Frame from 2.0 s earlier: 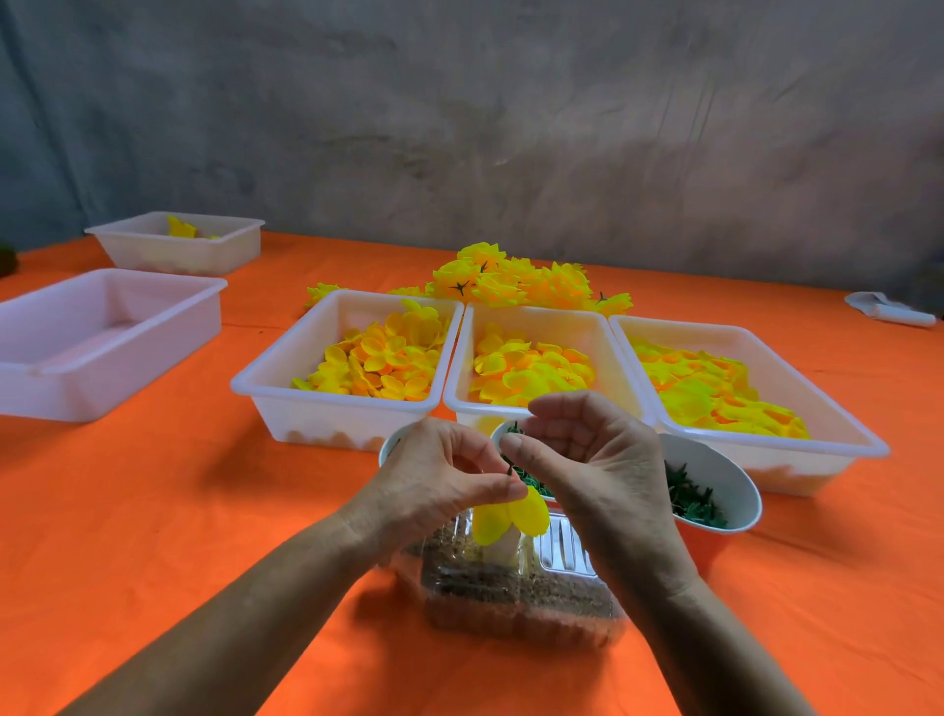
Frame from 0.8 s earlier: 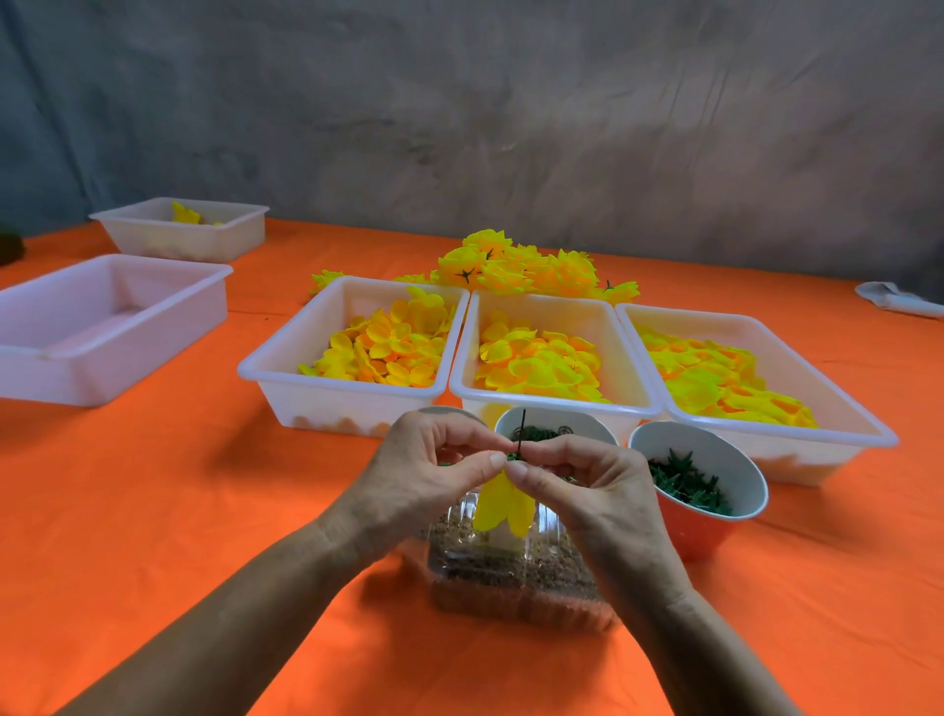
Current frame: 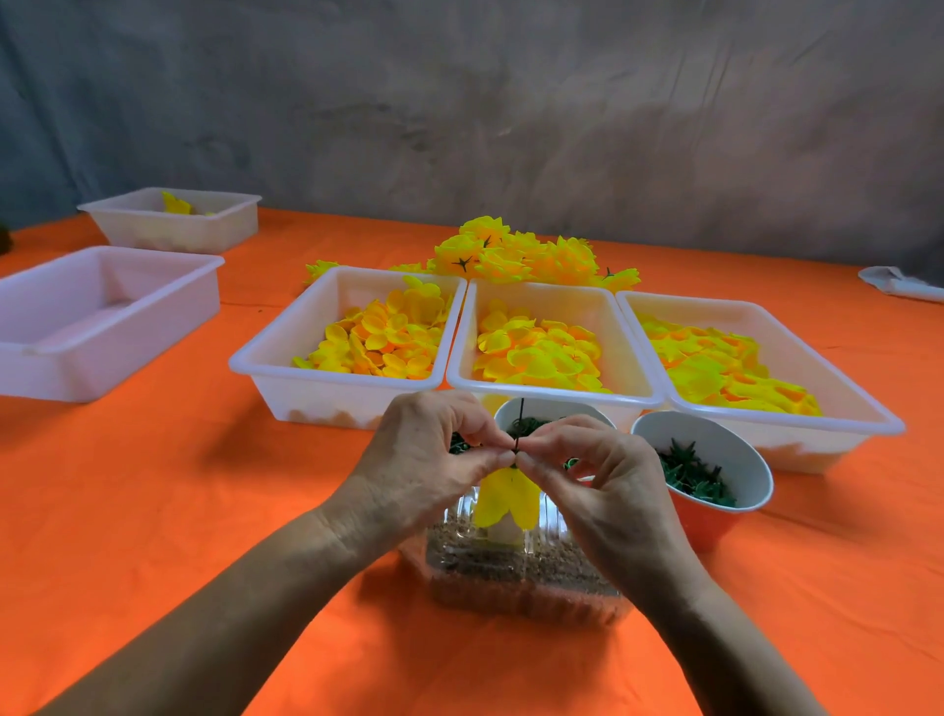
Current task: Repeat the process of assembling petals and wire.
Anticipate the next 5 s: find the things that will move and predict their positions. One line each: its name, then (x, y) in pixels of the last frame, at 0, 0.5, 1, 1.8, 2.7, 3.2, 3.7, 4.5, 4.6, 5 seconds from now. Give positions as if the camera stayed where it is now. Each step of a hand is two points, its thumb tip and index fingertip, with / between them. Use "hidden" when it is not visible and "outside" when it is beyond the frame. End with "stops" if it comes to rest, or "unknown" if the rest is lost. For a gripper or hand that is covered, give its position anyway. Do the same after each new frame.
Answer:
green plastic ring spacer: (516, 455) (515, 470) (518, 474) hidden hidden (514, 474) (514, 474) (514, 474) (514, 474) hidden
rounded yellow petal layer: hidden hidden hidden hidden (556, 328) (535, 346) (518, 370) (524, 394) (522, 398) (519, 409)
left hand: (513, 453)/(514, 445) (513, 459)/(513, 454) (533, 465)/(515, 462) (529, 463)/(511, 465) (530, 470)/(515, 467) (475, 377)/(479, 356) (513, 364)/(506, 340) (522, 388)/(516, 366) (516, 390)/(512, 371) (521, 400)/(516, 382)
right hand: (508, 457)/(506, 454) (523, 457)/(514, 460) (527, 431)/(524, 444) (561, 369)/(561, 370) (575, 332)/(586, 319) (579, 345)/(571, 336) (562, 373)/(555, 359) (527, 390)/(529, 344) (519, 393)/(524, 353) (516, 405)/(515, 372)

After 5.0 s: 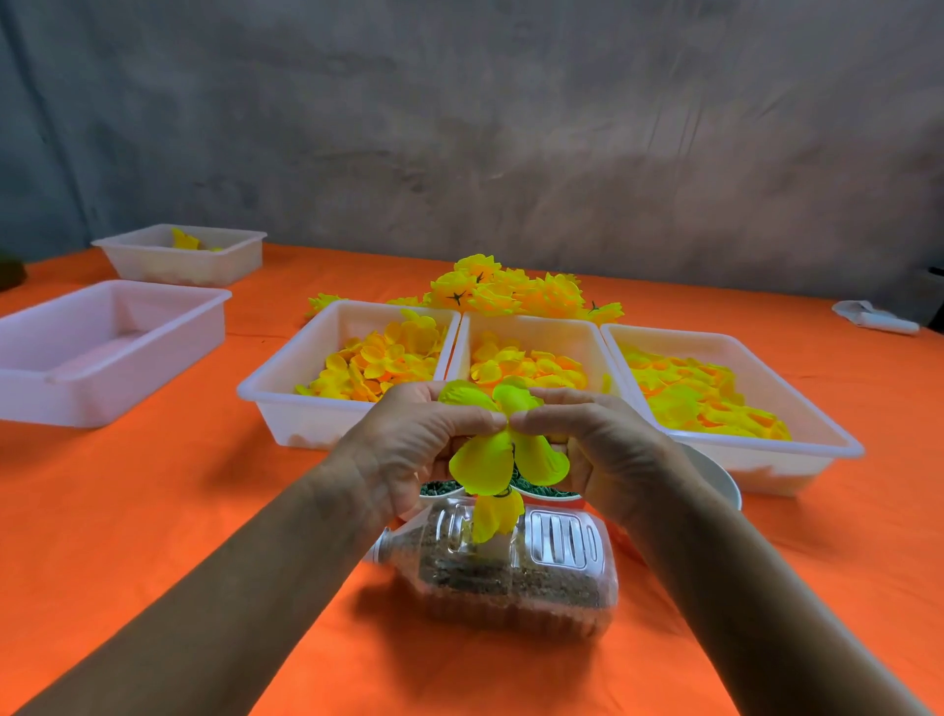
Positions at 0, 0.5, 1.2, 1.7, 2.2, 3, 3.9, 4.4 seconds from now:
rounded yellow petal layer: (504, 431) (504, 441) (502, 477) (500, 487) (502, 495) (503, 507) stops
left hand: (506, 423)/(502, 407) (502, 436)/(503, 418) (492, 452)/(491, 437) (494, 475)/(488, 452) (491, 488)/(487, 463) (523, 483)/(512, 468) (517, 491)/(503, 483) (515, 488)/(504, 479)
right hand: (501, 427)/(501, 398) (500, 438)/(500, 407) (501, 461)/(499, 429) (501, 474)/(491, 440) (502, 480)/(491, 445) (503, 490)/(498, 454) (525, 397)/(520, 394) (522, 404)/(530, 419)

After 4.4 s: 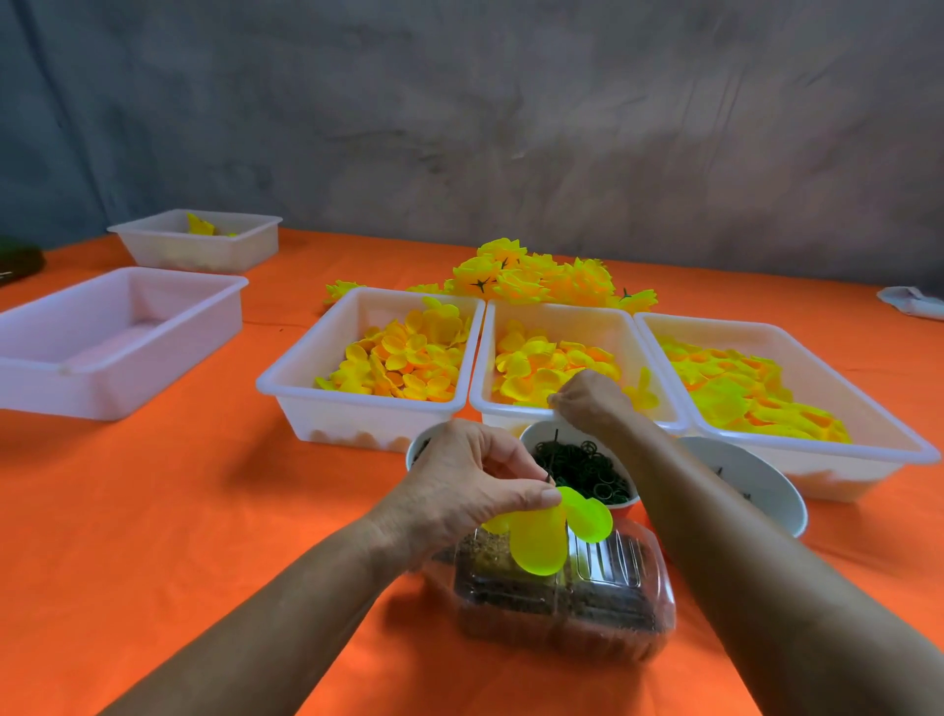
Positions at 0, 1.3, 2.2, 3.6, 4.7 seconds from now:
rounded yellow petal layer: (547, 524) (553, 532) (574, 566) stops
rounded yellow petal layer: hidden (599, 372) (580, 395) (554, 428) (549, 461)
left hand: (561, 499)/(551, 490) (568, 502)/(555, 476) (551, 373)/(555, 367) (562, 435)/(550, 422) (553, 445)/(547, 437)
right hand: (555, 400)/(564, 416) (614, 361)/(587, 324) (608, 407)/(568, 371) (549, 429)/(536, 404) (548, 460)/(538, 433)

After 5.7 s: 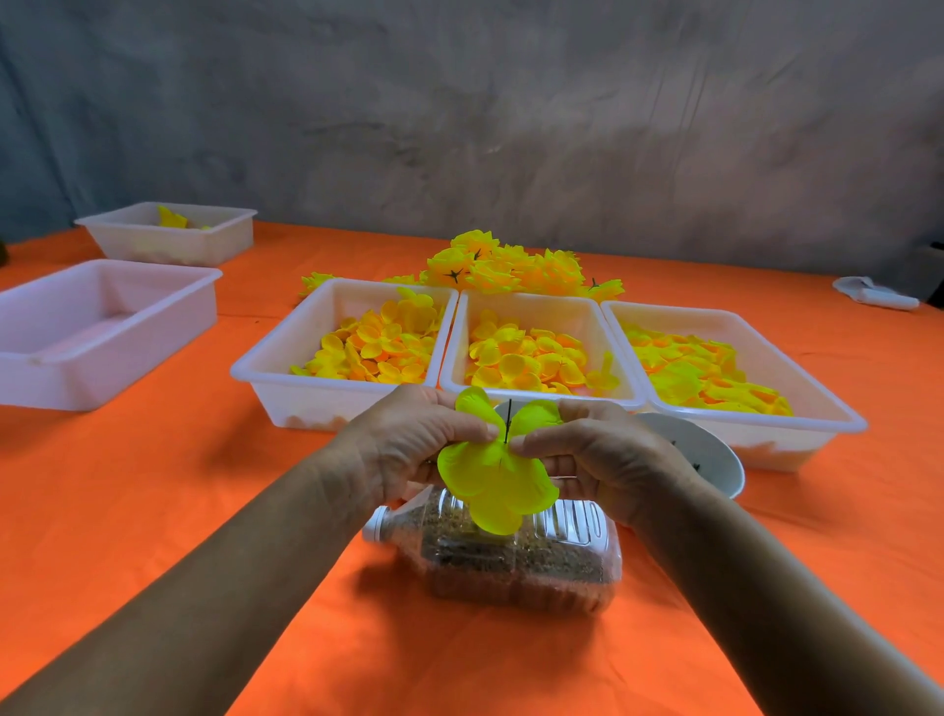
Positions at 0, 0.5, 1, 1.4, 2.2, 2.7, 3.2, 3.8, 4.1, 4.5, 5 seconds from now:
rounded yellow petal layer: (501, 447) (502, 452) (501, 458) (500, 464) (499, 469) (499, 468) (500, 475) (506, 482) stops
left hand: (498, 436)/(500, 430) (498, 446)/(501, 443) (495, 453)/(496, 442) (494, 461)/(497, 452) (489, 459)/(454, 451) (484, 448)/(471, 422) (520, 455)/(511, 441) (530, 460)/(511, 458) stops
right hand: (503, 454)/(513, 430) (500, 460)/(503, 434) (503, 464)/(504, 438) (502, 471)/(503, 444) (507, 471)/(511, 447) (507, 468)/(514, 443) (510, 462)/(519, 437) (512, 464)/(531, 436) (592, 407)/(597, 397) (670, 377)/(677, 373) (672, 389)/(668, 372)

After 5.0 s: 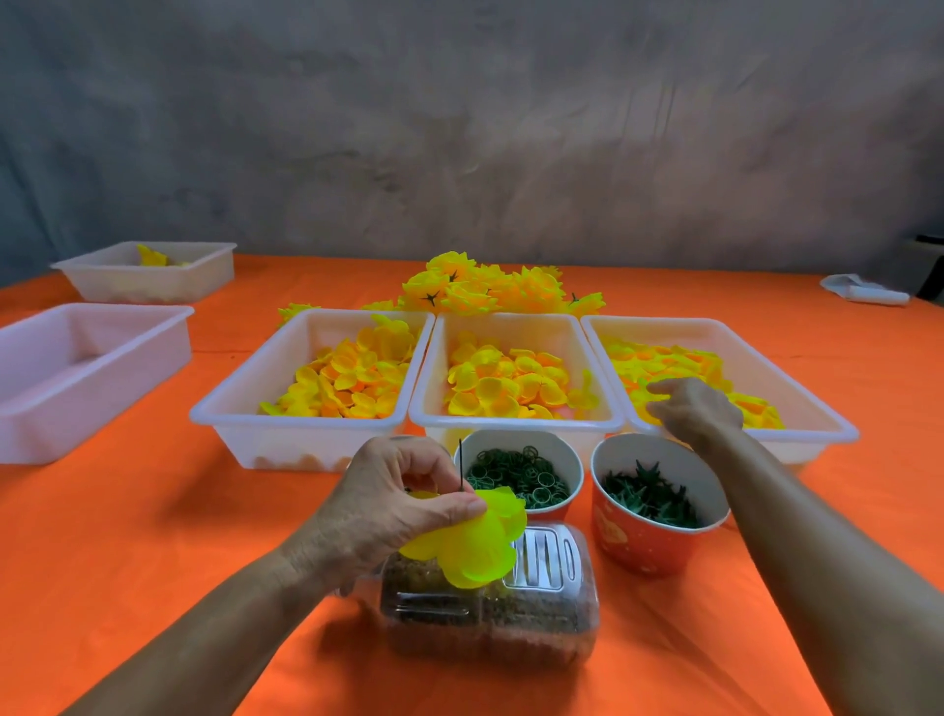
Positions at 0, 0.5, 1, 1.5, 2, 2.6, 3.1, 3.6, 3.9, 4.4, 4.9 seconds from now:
rounded yellow petal layer: (468, 531) (468, 530) (465, 531) (463, 532) (454, 526) (458, 528) (456, 526) (457, 521) (460, 520) (461, 509) (464, 513)
large pointed yellow petal layer: hidden hidden hidden (641, 338) (585, 388) (564, 417) (568, 447) (589, 476) (602, 541) (590, 524) (598, 542)
left hand: (485, 508)/(464, 505) (488, 507)/(463, 510) (488, 506)/(461, 508) (482, 499)/(467, 504) (443, 471)/(454, 474) (452, 511)/(439, 505) (446, 479)/(440, 476) (422, 476)/(403, 479) (424, 506)/(409, 487) (423, 508)/(415, 486) (425, 521)/(418, 495)
right hand: (655, 405)/(651, 387) (657, 403)/(646, 399) (659, 387)/(657, 386) (645, 340)/(653, 313) (589, 380)/(590, 352) (569, 400)/(563, 375) (568, 424)/(552, 403) (552, 447)/(528, 465) (507, 505)/(533, 528) (511, 486)/(528, 506) (502, 489)/(520, 518)

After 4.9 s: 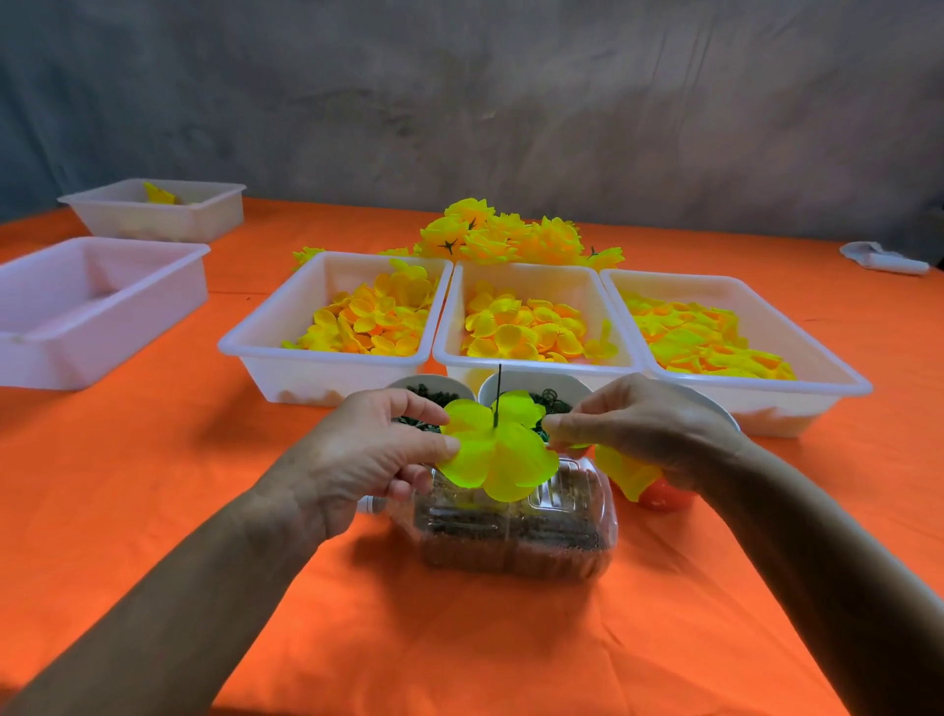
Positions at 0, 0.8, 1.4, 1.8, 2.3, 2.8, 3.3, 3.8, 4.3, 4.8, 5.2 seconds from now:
large pointed yellow petal layer: (624, 466) (624, 498) (621, 489) (624, 484) (623, 482) (627, 484) (625, 488) (599, 380) (566, 333) (548, 311) (548, 243)
left hand: (458, 444)/(451, 422) (514, 421)/(512, 410) (499, 462)/(457, 510) (506, 491)/(487, 511) (496, 497)/(477, 506) (514, 413)/(498, 391) (509, 429)/(497, 423) (510, 429)/(494, 424) (506, 423)/(498, 409) (554, 316)/(539, 273) (551, 241)/(542, 228)
right hand: (533, 417)/(549, 445) (527, 462)/(559, 487) (531, 448)/(554, 471) (536, 450)/(562, 474) (537, 449)/(571, 469) (539, 451)/(567, 468) (539, 459)/(565, 471) (575, 358)/(575, 283) (563, 296)/(552, 294) (546, 262)/(527, 263) (557, 274)/(551, 242)

